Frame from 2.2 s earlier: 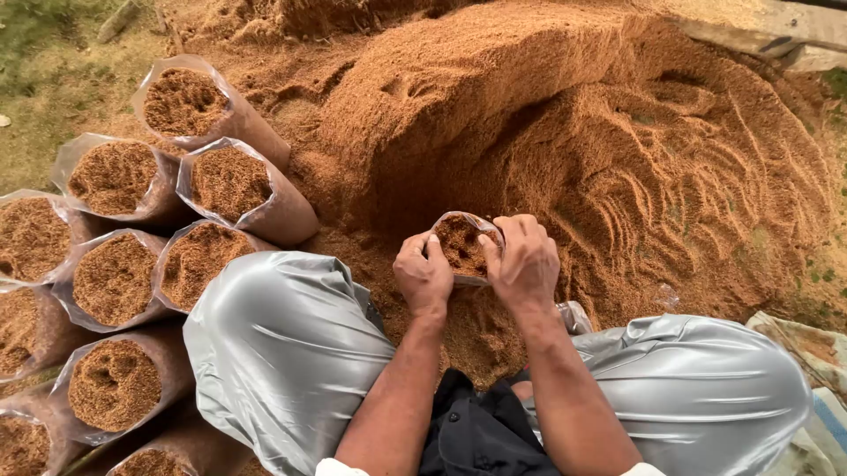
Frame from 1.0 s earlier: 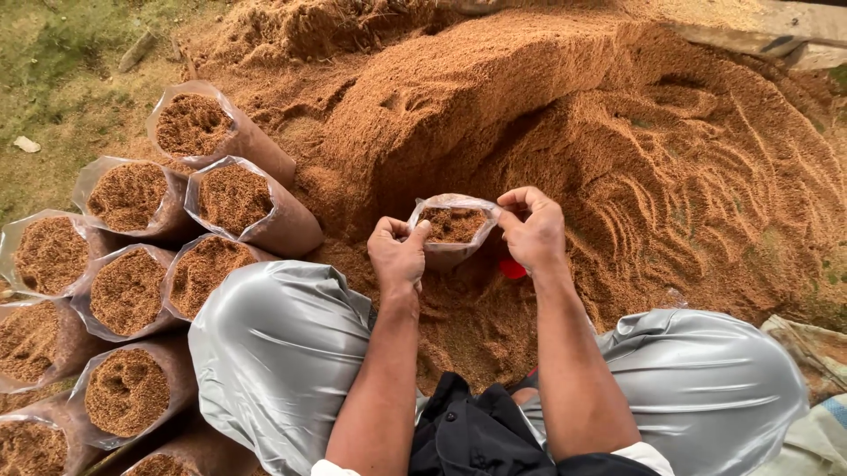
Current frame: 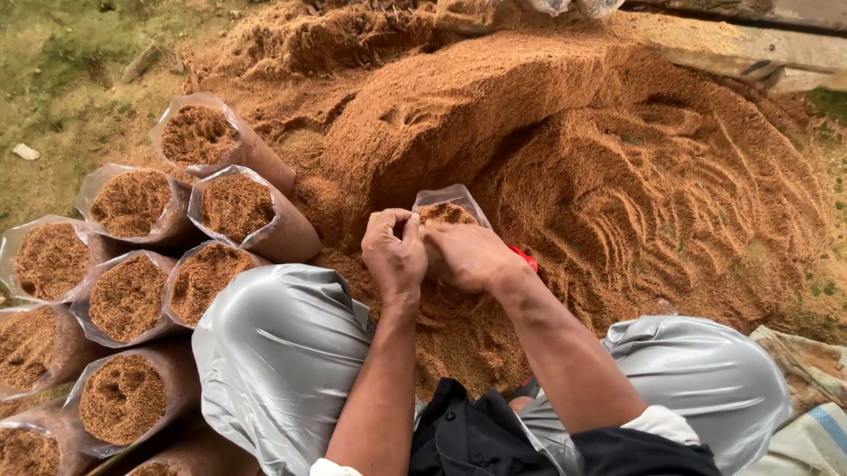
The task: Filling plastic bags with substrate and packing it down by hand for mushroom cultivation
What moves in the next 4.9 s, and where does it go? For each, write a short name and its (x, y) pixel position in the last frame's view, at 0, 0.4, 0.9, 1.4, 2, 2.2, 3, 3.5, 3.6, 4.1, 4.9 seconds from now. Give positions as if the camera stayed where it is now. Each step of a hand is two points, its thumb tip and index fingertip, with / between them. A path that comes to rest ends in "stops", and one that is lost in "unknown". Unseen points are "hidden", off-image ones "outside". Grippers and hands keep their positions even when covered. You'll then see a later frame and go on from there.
clear plastic bag of sawdust: (446, 216) (441, 219) (446, 226) (449, 223) (448, 220) (447, 219) (454, 218) (464, 221) (464, 223) (457, 221) (448, 222)
red plastic funnel scoop: (527, 260) (527, 260) (527, 260) (514, 253) (531, 224) (525, 211) (542, 182) (506, 186) (492, 192) (506, 177) (543, 228)
left hand: (411, 219)/(415, 219) (411, 221)/(415, 223) (410, 226)/(411, 223) (430, 206)/(402, 204) (429, 204)/(406, 209) (425, 211)/(407, 223) (439, 219)/(436, 233) (451, 218)/(449, 232) (449, 216)/(447, 232) (436, 218)/(434, 234) (425, 229)/(424, 240)
right hand: (446, 280)/(428, 236) (446, 246)/(438, 248) (502, 186)/(492, 183) (518, 263)/(534, 245) (523, 226)/(547, 229) (515, 211)/(539, 215) (553, 194)/(557, 189) (509, 204)/(529, 179) (498, 210)/(523, 176) (504, 210)/(541, 163) (456, 241)/(453, 199)

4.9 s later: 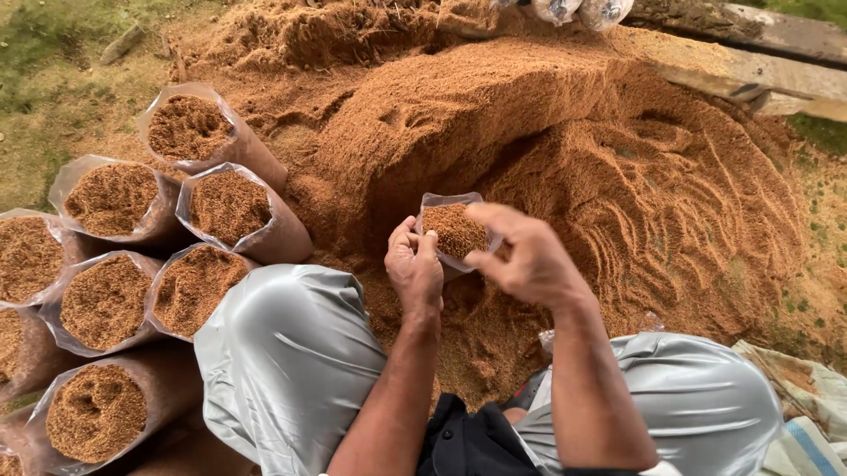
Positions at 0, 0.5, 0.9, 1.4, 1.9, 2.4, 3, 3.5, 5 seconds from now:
clear plastic bag of sawdust: (455, 231) (451, 228) (450, 224) (446, 219) (445, 226) (438, 235) (452, 231) (465, 244) (463, 226)
red plastic funnel scoop: (541, 238) (547, 255) (547, 255) (547, 255) (547, 255) (547, 255) (547, 255) (547, 255) (586, 225)
left hand: (431, 237)/(430, 249) (429, 241)/(430, 255) (430, 241)/(430, 258) (423, 242)/(424, 257) (425, 242)/(427, 257) (424, 246)/(425, 257) (479, 238)/(487, 250) (482, 230)/(487, 242) (444, 218)/(405, 229)
right hand: (470, 253)/(468, 210) (477, 286)/(437, 261) (466, 289)/(438, 227) (459, 274)/(425, 237) (444, 272)/(449, 285) (437, 241)/(432, 251) (491, 216)/(487, 218) (495, 222)/(492, 223) (592, 234)/(602, 232)

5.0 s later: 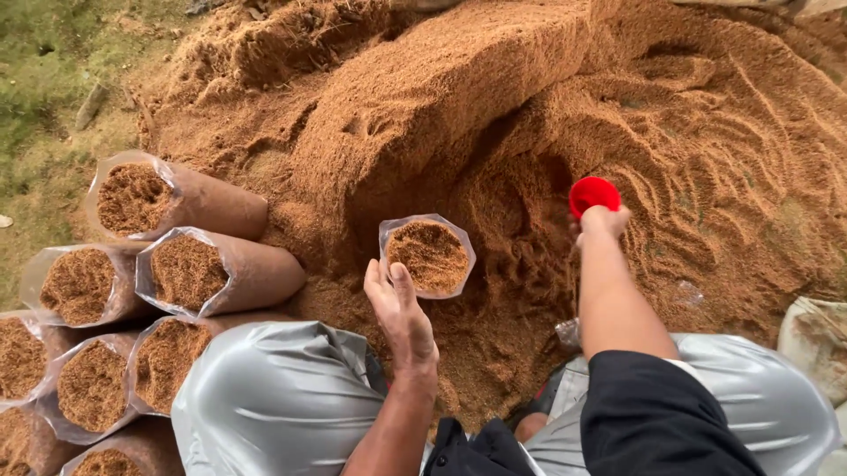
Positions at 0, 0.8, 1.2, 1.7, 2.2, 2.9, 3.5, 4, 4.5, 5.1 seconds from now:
clear plastic bag of sawdust: (427, 257) (424, 254) (433, 248) (438, 243) (432, 246) (435, 241) (440, 236) (445, 236) (440, 250) (436, 247)
red plastic funnel scoop: (594, 198) (551, 155) (539, 178) (524, 190) (443, 231) (573, 207) (529, 194) (528, 178) (457, 228) (466, 220)
left hand: (395, 261)/(373, 265) (410, 258)/(384, 261) (416, 262)/(406, 271) (421, 255)/(423, 265) (423, 252)/(425, 267) (415, 259)/(420, 270) (421, 253)/(425, 265) (428, 248)/(428, 263) (427, 253)/(430, 266) (419, 260)/(421, 273)
right hand: (602, 208)/(613, 203) (539, 163)/(556, 141) (550, 175)/(549, 171) (546, 194)/(539, 182) (449, 257)/(464, 200) (564, 204)/(594, 201) (528, 194)/(540, 189) (543, 186)/(539, 170) (467, 238)/(475, 198) (476, 248)/(487, 205)

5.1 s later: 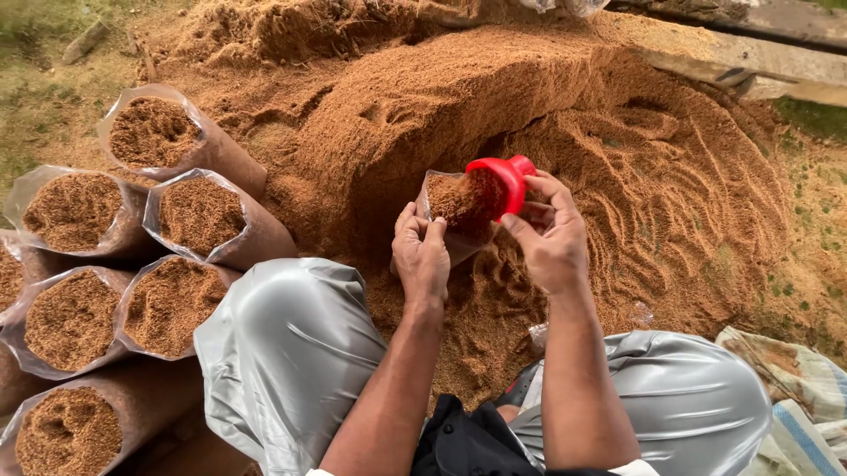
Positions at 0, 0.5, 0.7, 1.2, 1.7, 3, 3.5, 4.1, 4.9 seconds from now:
clear plastic bag of sawdust: (458, 214) (451, 223) (451, 222) (441, 218) (440, 215) (438, 221) (441, 219) (438, 230) (447, 218)
red plastic funnel scoop: (500, 186) (525, 234) (510, 237) (530, 243) stops
left hand: (440, 224)/(439, 237) (431, 235)/(430, 246) (426, 237)/(427, 249) (420, 243)/(425, 254) (418, 230)/(411, 226) (419, 250)/(424, 263) (421, 250)/(426, 265) (420, 249)/(425, 264) (459, 224)/(463, 226)
right hand: (502, 215)/(519, 177) (535, 237)/(536, 243) (522, 230)/(537, 246) (434, 288)/(431, 227) (460, 267)/(431, 230) (446, 232)/(418, 243) (422, 241)/(437, 215) (464, 220)/(435, 222) (489, 224)/(489, 211)

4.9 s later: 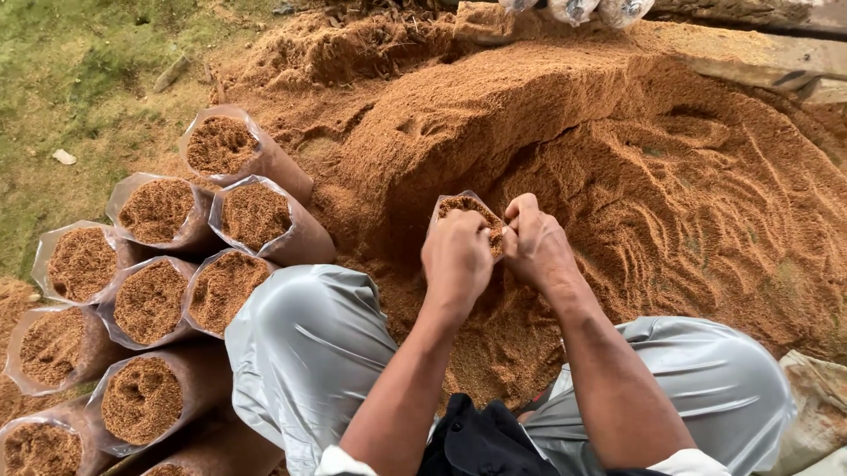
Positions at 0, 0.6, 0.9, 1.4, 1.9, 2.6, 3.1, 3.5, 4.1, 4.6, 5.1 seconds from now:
clear plastic bag of sawdust: (470, 225) (465, 239) (439, 248) (433, 221) (309, 94) (285, 97) (284, 90) (282, 84) (297, 101) stops
left hand: (480, 230)/(485, 232) (438, 223)/(415, 218) (402, 242)/(400, 251) (385, 213)/(393, 221) (255, 78)/(261, 89) (242, 82)/(243, 88) (250, 92)/(244, 86) (259, 91)/(251, 91) (272, 111)/(266, 112) (271, 106)/(266, 110) (282, 120)/(273, 122)
right hand: (511, 232)/(511, 218) (502, 237)/(514, 234) (479, 243)/(482, 248) (480, 201)/(475, 211) (347, 74)/(349, 83) (310, 83)/(310, 83) (311, 82)/(315, 81) (308, 79)/(307, 71) (324, 108)/(325, 93) (313, 92)/(327, 79) (326, 84)/(326, 75)

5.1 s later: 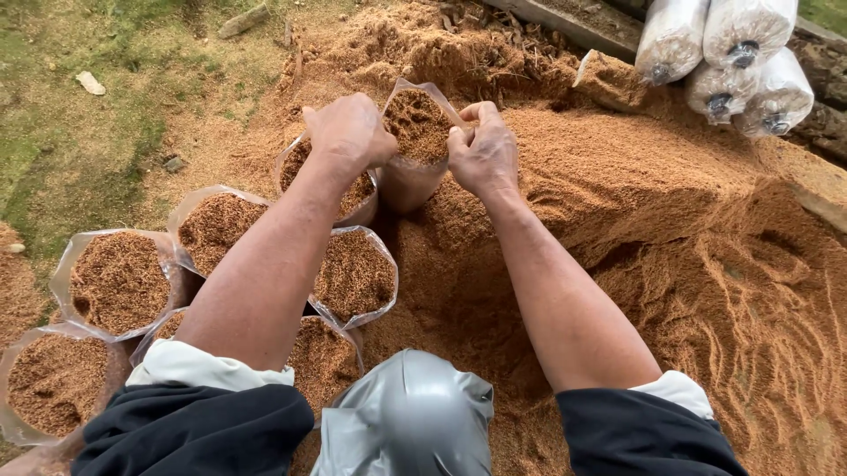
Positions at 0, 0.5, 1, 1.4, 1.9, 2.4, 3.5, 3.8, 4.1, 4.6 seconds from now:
clear plastic bag of sawdust: (416, 138) (412, 132) (417, 135) (419, 131) (416, 124) (421, 153) (416, 166) (420, 203) (408, 218) (431, 211)
left hand: (382, 145)/(371, 143) (376, 127)/(370, 129) (394, 113)/(367, 93) (460, 134)/(405, 129) (428, 162)/(427, 166) (430, 180)/(419, 208) (429, 214)/(425, 214) (404, 229)/(409, 251) (375, 249)/(385, 252) (419, 262)/(414, 240)
right hand: (457, 131)/(459, 119) (452, 133)/(460, 116) (473, 109)/(492, 108) (461, 242)/(472, 229) (400, 252)/(393, 236) (434, 269)/(432, 249) (452, 247)/(464, 206) (458, 224)/(425, 201) (445, 245)/(430, 212) (456, 238)/(432, 230)

